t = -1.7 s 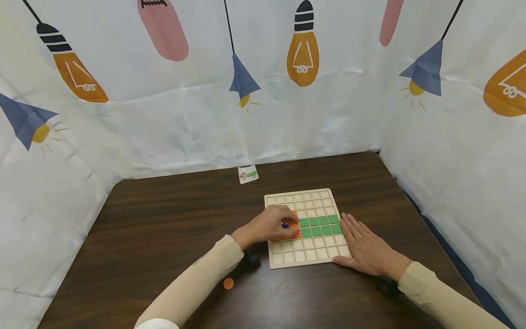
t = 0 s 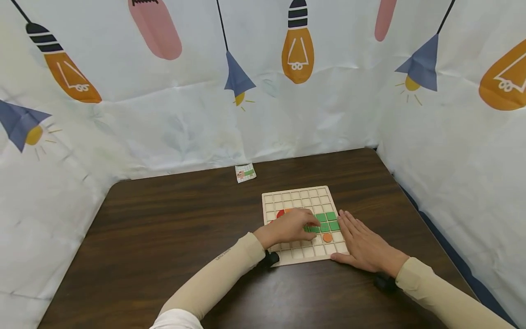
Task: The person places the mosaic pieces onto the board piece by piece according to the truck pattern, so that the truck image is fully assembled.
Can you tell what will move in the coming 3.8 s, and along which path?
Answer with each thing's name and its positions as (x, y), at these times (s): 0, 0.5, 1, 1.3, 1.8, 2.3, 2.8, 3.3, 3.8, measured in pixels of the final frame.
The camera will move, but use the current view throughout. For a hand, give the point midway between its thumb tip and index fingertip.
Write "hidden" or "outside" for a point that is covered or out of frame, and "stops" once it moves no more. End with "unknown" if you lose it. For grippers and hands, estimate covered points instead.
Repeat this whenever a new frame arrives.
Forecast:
round orange mosaic piece: (226, 282) (226, 282) (226, 282) (226, 282) (227, 283) (229, 278) (252, 257) (280, 244) hidden
left hand: (311, 234) (260, 238) (233, 253) (222, 266) (221, 287) (226, 284) (248, 263) (276, 247) unknown

